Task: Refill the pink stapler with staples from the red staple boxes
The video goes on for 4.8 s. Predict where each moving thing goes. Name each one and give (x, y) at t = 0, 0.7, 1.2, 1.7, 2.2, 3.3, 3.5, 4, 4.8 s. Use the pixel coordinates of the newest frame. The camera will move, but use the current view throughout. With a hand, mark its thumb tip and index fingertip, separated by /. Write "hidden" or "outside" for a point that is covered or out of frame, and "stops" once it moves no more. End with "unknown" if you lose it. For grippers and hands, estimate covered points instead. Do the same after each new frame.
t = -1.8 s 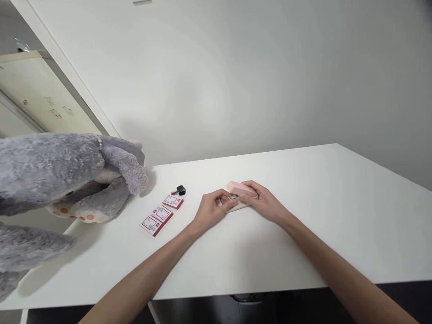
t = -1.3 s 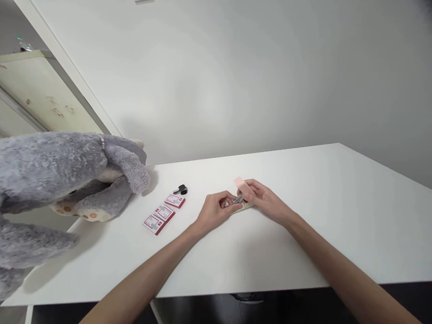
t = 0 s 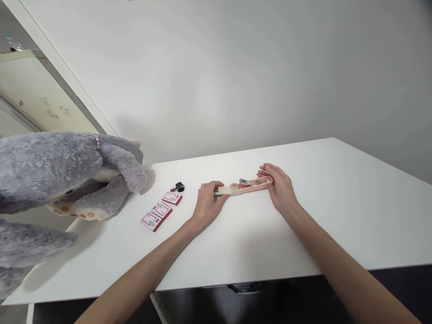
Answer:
red staple box: (161, 210) (161, 210) (161, 210) (161, 210) (161, 209) (155, 205) (156, 208) (149, 202) (155, 205)
left hand: (226, 195)/(224, 187) (221, 191)/(221, 183) (209, 195)/(208, 187) (164, 217)/(149, 204) (165, 215)/(152, 203) (165, 215)/(152, 200) (165, 214)/(152, 200) (152, 211)/(140, 198) (182, 202)/(169, 188)
right hand: (265, 166)/(265, 166) (265, 172)/(264, 170) (239, 188)/(252, 203) (239, 191)/(248, 201) stops

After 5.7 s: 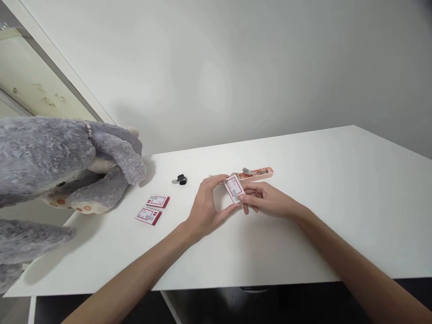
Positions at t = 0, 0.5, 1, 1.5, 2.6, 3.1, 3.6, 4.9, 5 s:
red staple box: (234, 189) (236, 195) (225, 185) (228, 181) (216, 177) (232, 184) (223, 182) (165, 188) (165, 188)
left hand: (239, 205)/(228, 179) (230, 196)/(224, 187) (219, 184)/(217, 181) (223, 189)/(217, 180) (208, 174)/(207, 164) (224, 187)/(223, 172) (217, 183)/(217, 173) (206, 188)/(206, 178) (214, 185)/(213, 173)
right hand: (238, 197)/(234, 201) (243, 199)/(240, 210) (242, 187)/(235, 186) (239, 185)/(240, 187) (236, 199)/(240, 202) (243, 185)/(241, 200) (245, 187)/(250, 204) (237, 205)/(237, 200) (236, 207)/(235, 201)

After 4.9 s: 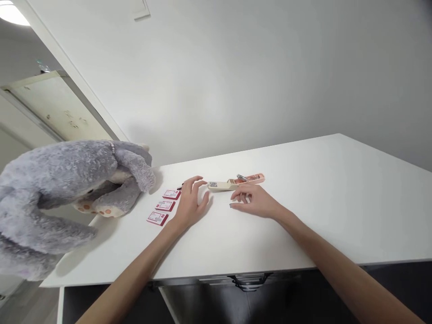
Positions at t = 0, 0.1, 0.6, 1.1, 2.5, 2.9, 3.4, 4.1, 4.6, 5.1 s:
pink stapler: (235, 183) (235, 183) (231, 182) (229, 183) (227, 183) (227, 184) (226, 184) (226, 185) (226, 185) (228, 178)
left hand: (206, 193)/(207, 184) (213, 190)/(212, 180) (213, 183)/(212, 178) (211, 182)/(212, 179) (207, 180)/(210, 178) stops
right hand: (232, 206)/(233, 202) (232, 208)/(232, 203) (235, 186)/(235, 189) (248, 172)/(245, 173) (241, 182)/(240, 183) (240, 184)/(239, 183) (241, 184)/(240, 183) (240, 186)/(239, 186) (241, 182)/(241, 180) (249, 171)/(247, 174)

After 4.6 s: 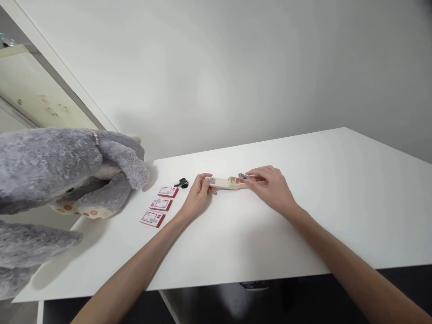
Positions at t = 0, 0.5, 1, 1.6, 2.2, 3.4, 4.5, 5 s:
pink stapler: (233, 183) (236, 175) (242, 180) (240, 183) (238, 185) (246, 177) (245, 181) (245, 184)
black-headed keys: (182, 183) (182, 183) (182, 183) (182, 183) (182, 183) (187, 182) (203, 183) (222, 187)
left hand: (209, 177)/(212, 177) (208, 176)/(210, 176) (218, 182)/(218, 181) (224, 189)/(224, 186) (228, 194)/(226, 189) (193, 185)/(186, 177) (206, 186)/(203, 177) (219, 194)/(216, 179)
right hand: (246, 179)/(246, 176) (257, 166)/(253, 170) (251, 173)/(253, 166) (244, 182)/(244, 174) (241, 188)/(238, 177) (247, 182)/(243, 172) (246, 187)/(242, 173) (242, 200)/(248, 174)

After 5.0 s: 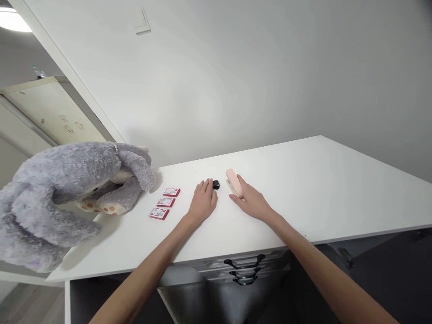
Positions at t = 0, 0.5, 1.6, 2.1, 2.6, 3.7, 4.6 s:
red staple box: (171, 192) (171, 192) (203, 197) (224, 195) stops
red staple box: (166, 202) (166, 202) hidden (213, 208) (212, 201) hidden (227, 194)
red staple box: (159, 213) (159, 213) hidden hidden (202, 205) (221, 189) (226, 189)
black-headed keys: (215, 184) (224, 182) stops
left hand: (214, 192)/(212, 180) (220, 192)/(221, 177) (200, 213)/(205, 198) (218, 211)/(226, 196) (212, 210)/(208, 190) (234, 201)/(224, 171) (229, 201)/(223, 182)
right hand: (231, 195)/(237, 175) (230, 197)/(234, 177) (238, 207)/(246, 184) (239, 207)/(242, 185) (240, 207)/(242, 188) stops

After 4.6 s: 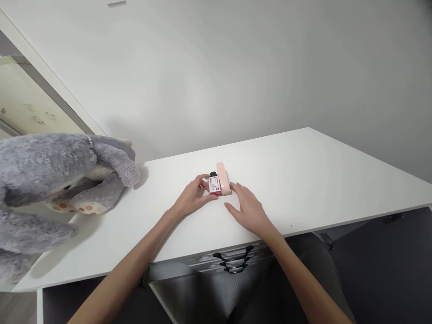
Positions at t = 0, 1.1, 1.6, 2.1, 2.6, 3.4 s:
pink stapler: (223, 178) (223, 178) (223, 178) (223, 178) (229, 179) (252, 173)
black-headed keys: (213, 174) (213, 174) (213, 174) (213, 174) (220, 175) (237, 171)
left hand: (217, 197)/(211, 177) (201, 187)/(208, 174) (202, 188)/(208, 176) (192, 188)/(193, 173) (186, 186)/(183, 174) (190, 182)/(184, 174)
right hand: (228, 203)/(229, 185) (229, 203)/(230, 187) (226, 202)/(229, 185) (210, 194)/(206, 183) (204, 198)/(201, 188) (228, 191)/(222, 182)

